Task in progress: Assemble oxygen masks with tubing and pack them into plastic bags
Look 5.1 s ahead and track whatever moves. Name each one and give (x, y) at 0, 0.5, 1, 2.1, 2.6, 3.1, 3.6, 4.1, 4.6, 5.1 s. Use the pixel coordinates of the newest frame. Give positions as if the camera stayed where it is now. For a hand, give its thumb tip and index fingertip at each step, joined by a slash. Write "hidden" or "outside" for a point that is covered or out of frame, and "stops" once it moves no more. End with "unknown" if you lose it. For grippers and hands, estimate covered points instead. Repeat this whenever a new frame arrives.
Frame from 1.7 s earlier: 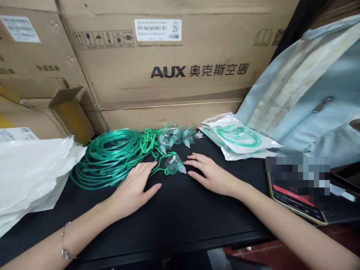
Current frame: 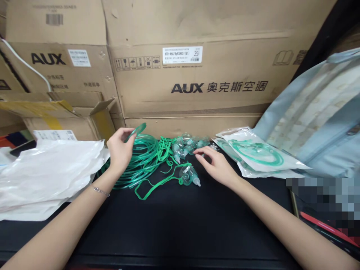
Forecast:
coiled green oxygen tube: (137, 137) (147, 145) (149, 134) (154, 133) (165, 121) (183, 108) (171, 121) (180, 125) (178, 125) (165, 135)
left hand: (136, 134)/(136, 131) (153, 148)/(155, 146) (135, 136)/(130, 133) (134, 132)/(131, 128) (132, 137)/(132, 130) (136, 138)/(128, 130) (136, 130)/(136, 133) (123, 135)/(121, 137) (130, 135)/(130, 134) (149, 139)/(145, 133)
right hand: (196, 155)/(192, 155) (153, 137)/(153, 136) (165, 131)/(164, 124) (173, 120)/(171, 120) (183, 107)/(180, 109) (204, 98)/(200, 94) (192, 108)/(190, 109) (202, 113)/(199, 118) (202, 110)/(199, 118) (184, 116)/(181, 123)

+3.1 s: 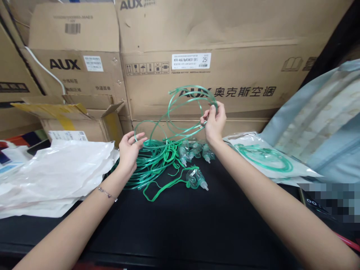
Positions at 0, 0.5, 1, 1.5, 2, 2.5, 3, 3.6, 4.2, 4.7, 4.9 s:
coiled green oxygen tube: (191, 112) (180, 124) (188, 128) (187, 126) (174, 134) (168, 135) (171, 128) (176, 114) (202, 118) (220, 140) (223, 145)
left hand: (145, 140)/(137, 133) (146, 133)/(145, 135) (132, 138)/(131, 139) (139, 137)/(139, 136) (157, 142)/(153, 135) (148, 136)/(148, 131) (160, 135)/(152, 128) (166, 103)/(170, 96) (174, 121)/(181, 119) (192, 171)/(196, 173) (186, 171)/(190, 177)
right hand: (212, 103)/(209, 99) (200, 112)/(197, 113) (210, 117)/(206, 122) (210, 114)/(207, 122) (192, 120)/(189, 127) (184, 125)/(180, 129) (189, 114)/(185, 117) (194, 109)/(190, 109) (222, 91)/(223, 103) (239, 115)/(242, 125) (235, 131)/(244, 134)

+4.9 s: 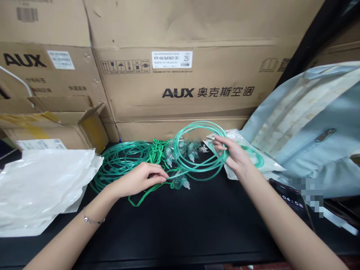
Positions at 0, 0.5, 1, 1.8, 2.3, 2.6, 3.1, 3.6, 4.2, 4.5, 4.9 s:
coiled green oxygen tube: (200, 150) (220, 172) (214, 183) (204, 185) (201, 185) (201, 185) (201, 185) (201, 185) (202, 191) (204, 188) (204, 186)
loose green oxygen tube: (178, 174) (158, 167) (152, 165) (160, 170) (182, 170) (177, 155) (173, 185) (157, 174) (154, 189) (159, 187) (157, 189)
left hand: (166, 177)/(170, 182) (139, 158)/(139, 161) (127, 153)/(131, 153) (132, 172)/(145, 167) (166, 162)/(170, 161) (145, 142)/(152, 136) (155, 143)/(158, 137) (151, 138)/(152, 132) (149, 152)/(152, 148) (139, 151)/(151, 150) (172, 221)/(180, 217)
right hand: (213, 135)/(221, 138) (232, 156)/(232, 152) (223, 168)/(225, 160) (206, 199)/(197, 191) (210, 187)/(199, 176) (225, 169)/(214, 162) (213, 177)/(199, 172) (196, 192)/(186, 184) (190, 168)/(187, 168) (193, 161)/(191, 161) (196, 158)/(191, 157)

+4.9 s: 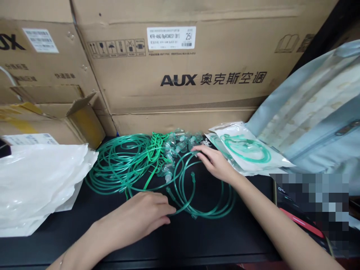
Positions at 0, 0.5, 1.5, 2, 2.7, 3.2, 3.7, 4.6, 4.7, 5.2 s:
clear oxygen mask with green strap: (167, 170) (167, 170) (167, 170) (167, 170) (167, 170) (167, 170) (167, 170) (167, 170) (167, 170) (174, 155)
coiled green oxygen tube: (206, 185) (205, 184) (207, 186) (207, 186) (206, 187) (206, 195) (207, 201) (208, 204) stops
loose green oxygen tube: (155, 187) (145, 172) (157, 173) (152, 171) (147, 179) (144, 178) (141, 174) (122, 164) (119, 163) hidden
left hand: (171, 222)/(179, 218) (127, 173)/(127, 173) (186, 161)/(187, 163) (167, 141)/(170, 138) (151, 161)/(153, 162) (165, 160)/(170, 163) (146, 152)/(150, 144) unknown
right hand: (198, 154)/(192, 153) (205, 148)/(201, 149) (208, 149)/(203, 149) (206, 147)/(202, 149) (217, 141)/(214, 143) (207, 147)/(204, 150) (194, 173)/(189, 164) (195, 169)/(191, 170) (195, 168)/(191, 169) (183, 197)/(174, 204)

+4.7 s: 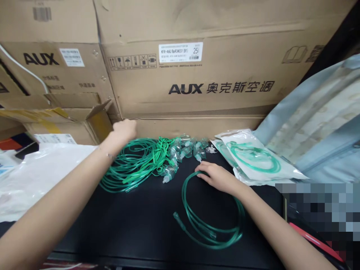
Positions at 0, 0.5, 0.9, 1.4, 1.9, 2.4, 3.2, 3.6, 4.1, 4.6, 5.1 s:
clear oxygen mask with green strap: (170, 170) (178, 159) (173, 157) (167, 151) (165, 154) (163, 155) (163, 159) (164, 161) (165, 164) (165, 162) (166, 167)
coiled green oxygen tube: (213, 208) (213, 208) (213, 208) (204, 191) (205, 192) (206, 193) (208, 197) (207, 198) stops
left hand: (151, 141)/(145, 138) (178, 170)/(174, 160) (173, 162)/(167, 162) (172, 165)/(162, 167) (165, 154)/(162, 147) (164, 153)/(159, 143) (170, 158)/(163, 147) (171, 159)/(166, 155) (173, 161)/(168, 158) (174, 160)/(171, 156) (175, 163)/(176, 162)
right hand: (199, 174)/(195, 175) (186, 201)/(177, 208) (180, 194)/(174, 195) (172, 186)/(176, 192) (176, 174)/(175, 181) (175, 175)/(175, 185) (174, 175)/(176, 186) (175, 176)/(176, 186) stops

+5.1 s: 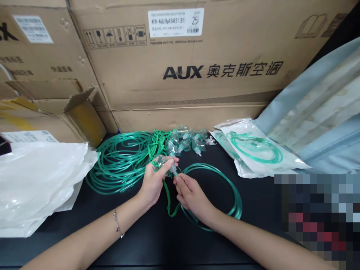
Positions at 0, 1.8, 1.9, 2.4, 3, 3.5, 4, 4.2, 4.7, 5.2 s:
clear oxygen mask with green strap: (164, 164) hidden hidden (178, 168) (168, 171) stops
white plastic packaging bag: (38, 180) (38, 180) (38, 180) (38, 180) (38, 180) (38, 180) (38, 180) (38, 180) (68, 153) (134, 95)
right hand: (174, 176)/(176, 185) (201, 215)/(194, 192) (199, 214)/(193, 192) (203, 209)/(194, 189) (208, 212)/(195, 191) unknown

